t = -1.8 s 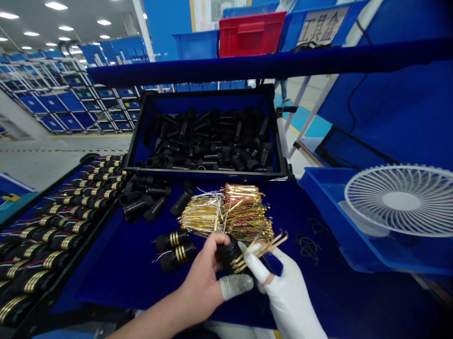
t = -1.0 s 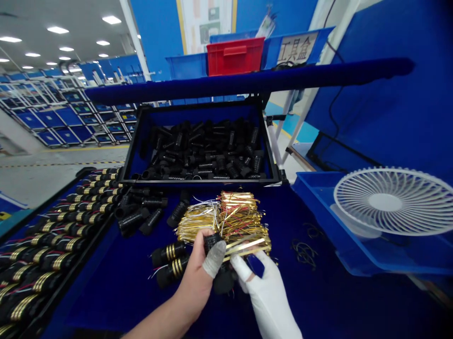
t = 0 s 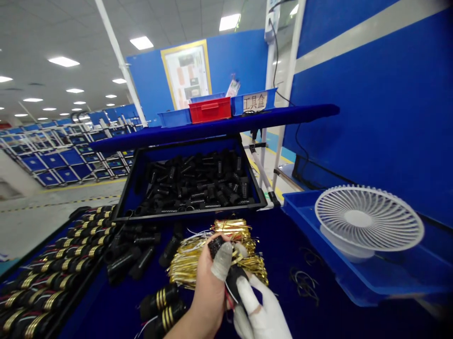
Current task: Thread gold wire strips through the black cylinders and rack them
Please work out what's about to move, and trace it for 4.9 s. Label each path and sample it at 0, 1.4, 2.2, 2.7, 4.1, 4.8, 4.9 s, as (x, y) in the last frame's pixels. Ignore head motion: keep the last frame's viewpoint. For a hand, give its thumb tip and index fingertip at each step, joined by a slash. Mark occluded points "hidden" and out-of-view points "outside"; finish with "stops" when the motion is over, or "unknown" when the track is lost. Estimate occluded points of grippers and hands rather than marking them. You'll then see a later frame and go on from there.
black cylinder with gold bands: (228, 266) (228, 307) (242, 292) (258, 325) (252, 297) (246, 308) (244, 298)
left hand: (230, 242)/(226, 240) (229, 267)/(235, 274) (262, 308)/(249, 267) (247, 301)/(252, 276) (251, 302)/(249, 267) (245, 287)/(255, 297) (252, 296)/(247, 278)

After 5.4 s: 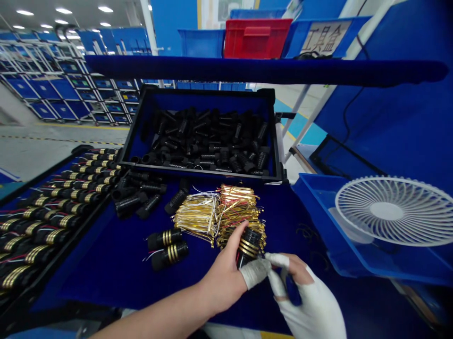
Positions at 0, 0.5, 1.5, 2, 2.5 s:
black cylinder with gold bands: (248, 250) (260, 263) (246, 280) (203, 260) (168, 244)
left hand: (272, 266)/(249, 222) (265, 265)/(256, 233) (256, 251)/(251, 243) unknown
right hand: (278, 272)/(269, 259) (255, 274)/(256, 247) (235, 289)/(240, 257) unknown

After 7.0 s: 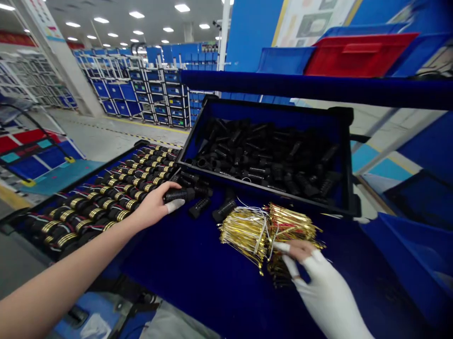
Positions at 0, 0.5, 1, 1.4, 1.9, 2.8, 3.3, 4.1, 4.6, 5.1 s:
black grooved cylinder: (180, 195) (210, 244) (241, 271) (245, 269) (250, 297) outside outside (265, 304) (265, 317) (266, 313)
gold strip with white wire: hidden (308, 222) (253, 266) (266, 275) (288, 302) outside outside outside outside outside
left hand: (184, 202)/(185, 190) (205, 225)/(219, 229) (238, 239)/(252, 258) (265, 266)/(257, 263) (253, 260)/(266, 279) (298, 309)/(295, 300) (311, 329)/outside (267, 298)/(263, 309) (272, 312)/(264, 316) (265, 300)/(265, 314)
right hand: (289, 261)/(275, 246) (302, 221)/(292, 223) (258, 267)/(257, 274) (259, 276)/(259, 285) (298, 291)/(296, 268) (307, 320)/outside (305, 312)/(307, 324) (349, 332)/(314, 337) outside (336, 329)/(308, 336)

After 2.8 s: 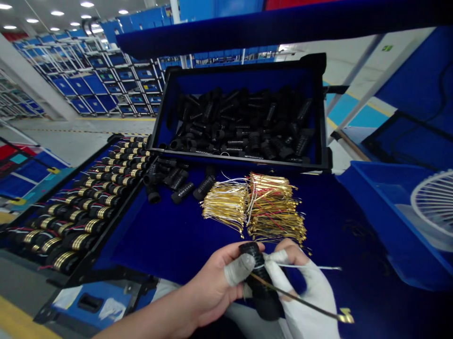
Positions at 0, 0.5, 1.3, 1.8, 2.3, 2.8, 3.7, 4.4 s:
black grooved cylinder: (260, 281) (261, 292) (240, 260) (239, 271) (240, 267) (205, 257) (200, 243) (200, 243)
gold strip with white wire: (294, 298) (227, 325) (213, 303) (209, 313) (219, 310) (217, 249) (224, 243) (223, 243)
left hand: (253, 258)/(260, 251) (265, 271)/(258, 283) (241, 255)/(239, 265) (245, 265)/(238, 271) (238, 257)/(239, 269) (202, 219)/(215, 241) (198, 217)/(215, 229) (197, 217)/(215, 230)
right hand: (266, 265)/(273, 280) (265, 259)/(269, 268) (292, 267)/(266, 277) (341, 291)/(300, 305) (281, 266)/(261, 277) (263, 215)/(258, 212) (274, 214)/(271, 212) (284, 219)/(278, 211)

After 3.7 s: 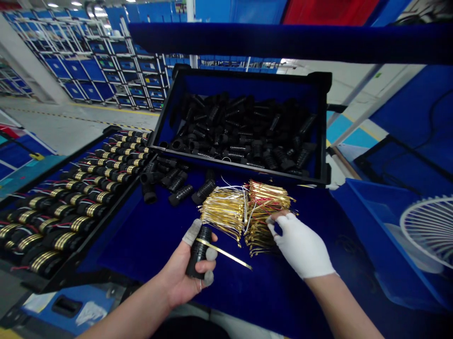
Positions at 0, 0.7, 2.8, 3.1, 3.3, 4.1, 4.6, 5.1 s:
black grooved cylinder: (199, 251) (200, 251) (196, 249) (200, 251) (202, 250) (234, 260) (236, 265) (240, 279)
gold strip with white wire: (224, 253) (223, 253) (220, 245) (225, 249) (227, 247) (243, 252) (261, 266) (282, 283)
gold strip with black wire: hidden hidden hidden hidden hidden (287, 270) (255, 267) (275, 259)
left hand: (199, 223)/(215, 237) (197, 223)/(215, 239) (196, 222)/(213, 233) (201, 225)/(218, 235) (203, 225)/(220, 236) (227, 229)/(245, 243) (265, 279)/(247, 258) (244, 254)/(246, 257)
right hand: (273, 225)/(270, 222) (284, 232)/(280, 223) unknown

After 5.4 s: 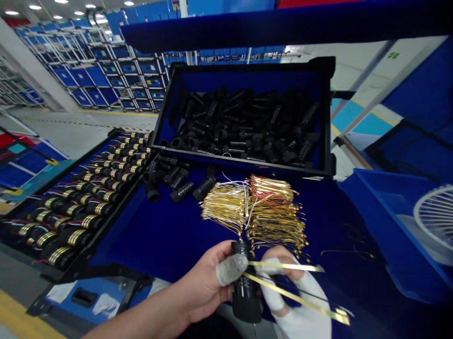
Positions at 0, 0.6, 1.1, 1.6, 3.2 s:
black grooved cylinder: (244, 282) (250, 271) (253, 285) (240, 265) (228, 236)
gold strip with white wire: (294, 298) (286, 316) (226, 318) (226, 304) (256, 236)
gold strip with black wire: (283, 266) (285, 282) (266, 289) (236, 292) (258, 231)
left hand: (251, 264)/(248, 258) (253, 258)/(256, 244) (263, 272)/(260, 272) (251, 256)/(246, 252) (220, 206)/(240, 218)
right hand: (261, 271)/(261, 271) (265, 274)/(267, 281) (268, 279)/(268, 289) (377, 292)/(329, 310) unknown

